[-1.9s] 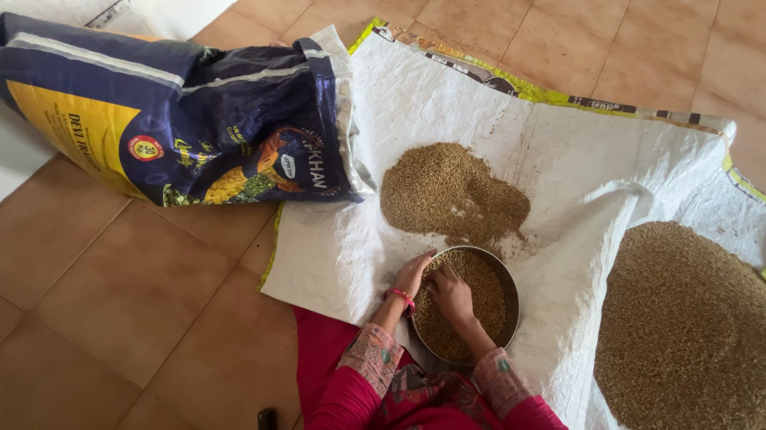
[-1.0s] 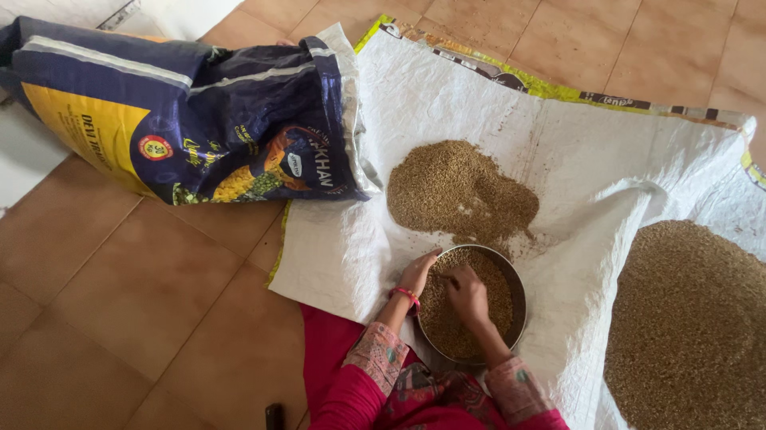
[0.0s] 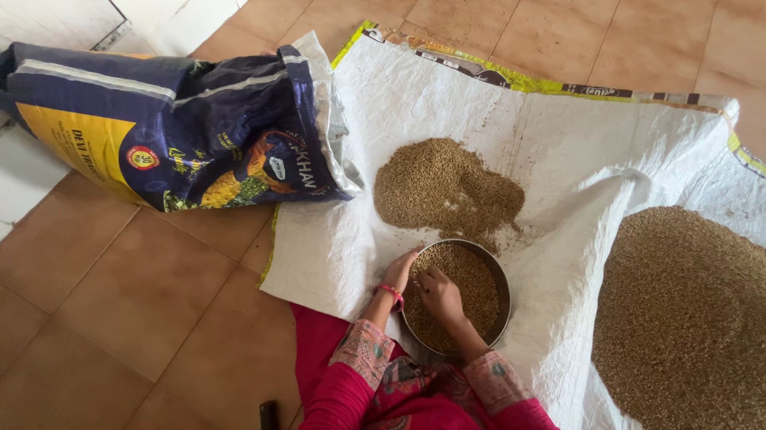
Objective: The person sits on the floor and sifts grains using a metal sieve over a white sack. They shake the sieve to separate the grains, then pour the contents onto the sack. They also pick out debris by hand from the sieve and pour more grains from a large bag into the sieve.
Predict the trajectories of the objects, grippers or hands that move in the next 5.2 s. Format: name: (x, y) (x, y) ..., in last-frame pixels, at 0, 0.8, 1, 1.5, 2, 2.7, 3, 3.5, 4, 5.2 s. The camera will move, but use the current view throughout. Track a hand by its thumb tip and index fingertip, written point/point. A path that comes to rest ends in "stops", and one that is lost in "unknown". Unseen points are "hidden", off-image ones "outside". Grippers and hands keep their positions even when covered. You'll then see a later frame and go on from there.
right hand: (419, 285)/(416, 279) (435, 276)/(432, 270) (438, 273)/(437, 268) (443, 278)/(445, 278) (444, 278)/(448, 280) (443, 278)/(438, 272) (447, 276)/(441, 270) (434, 295)/(427, 295) (461, 240)/(460, 225) (456, 286)/(449, 273)

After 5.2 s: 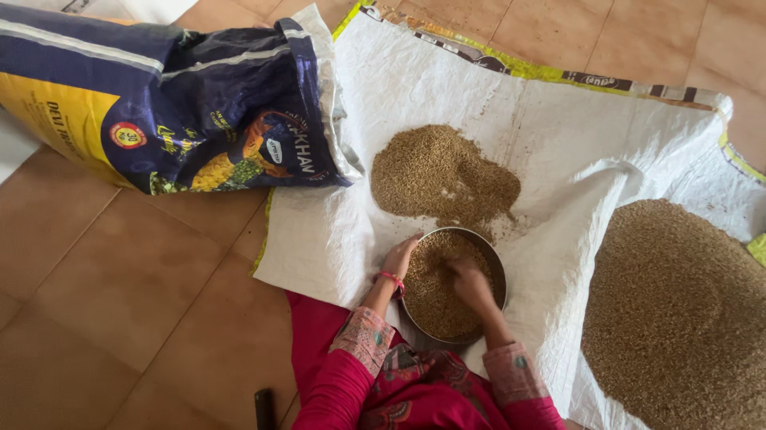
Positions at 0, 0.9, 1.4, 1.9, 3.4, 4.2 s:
right hand: (453, 274)/(446, 261) (440, 268)/(431, 264) (426, 272)/(424, 266) (444, 277)/(432, 272) (436, 260)/(437, 256) (453, 286)/(453, 278)

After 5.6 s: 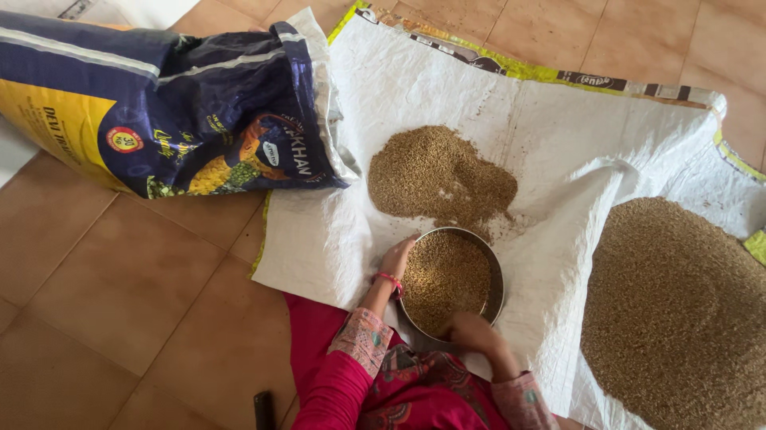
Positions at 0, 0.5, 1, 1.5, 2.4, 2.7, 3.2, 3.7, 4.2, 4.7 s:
right hand: (449, 338)/(437, 337) (477, 282)/(473, 262) (463, 292)/(460, 276) (435, 315)/(425, 295) (462, 282)/(469, 262) (426, 300)/(415, 283) (461, 325)/(450, 326) (440, 306)/(436, 297) (431, 279)/(420, 270) (438, 335)/(433, 332)

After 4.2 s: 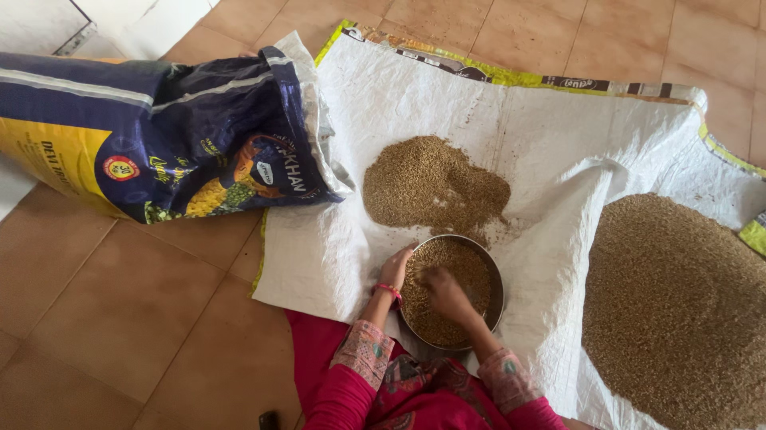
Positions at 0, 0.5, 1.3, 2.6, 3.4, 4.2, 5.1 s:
right hand: (430, 287)/(419, 278) (440, 343)/(435, 340) (454, 276)/(457, 258) (427, 288)/(418, 270) (426, 295)/(414, 274) (419, 303)/(415, 294) (470, 286)/(470, 264)

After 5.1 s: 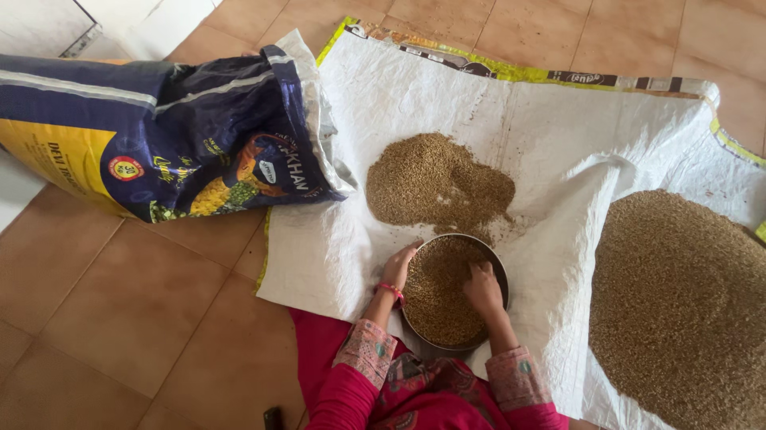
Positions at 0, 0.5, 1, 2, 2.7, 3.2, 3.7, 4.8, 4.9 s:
right hand: (472, 282)/(472, 260) (438, 286)/(432, 269) (441, 268)/(442, 246) (448, 273)/(455, 246) (432, 299)/(410, 294) (471, 275)/(472, 256) (435, 327)/(450, 315) (423, 312)/(404, 306) (414, 311)/(401, 301)

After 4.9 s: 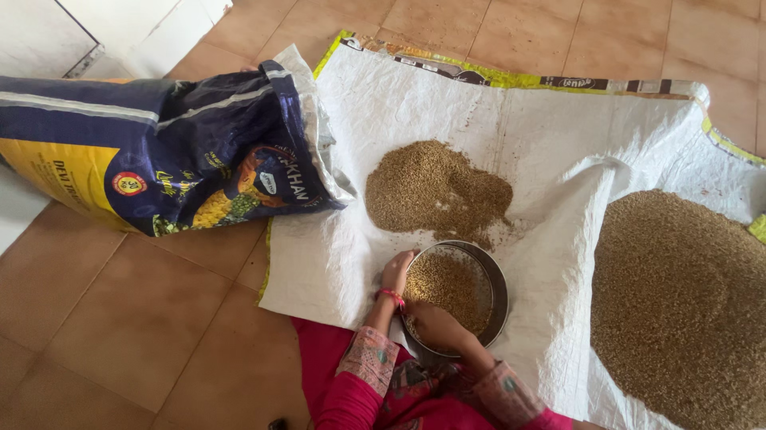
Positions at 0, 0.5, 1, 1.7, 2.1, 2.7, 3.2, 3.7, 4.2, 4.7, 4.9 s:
round metal sieve: (452, 300) (451, 299) (449, 300) (449, 299) (447, 300) (452, 298) (453, 294) (451, 272) (477, 262) (440, 254) (479, 261)
left hand: (410, 253)/(417, 251) (409, 252)/(417, 250) (405, 254)/(414, 251) (404, 253)/(413, 251) (404, 253)/(412, 251) (408, 252)/(417, 249) (414, 267)/(415, 245) (400, 262)/(399, 242) (400, 253)/(411, 243) (386, 241)/(400, 241) (402, 253)/(406, 243)
right hand: (415, 318)/(402, 308) (473, 317)/(452, 309) (471, 311)/(460, 293) (418, 333)/(405, 322) (415, 310)/(404, 303) (447, 294)/(444, 273) (509, 268)/(514, 251) (528, 268)/(496, 260) (556, 266)/(515, 250) (534, 272)/(502, 256) (561, 268)/(519, 248)

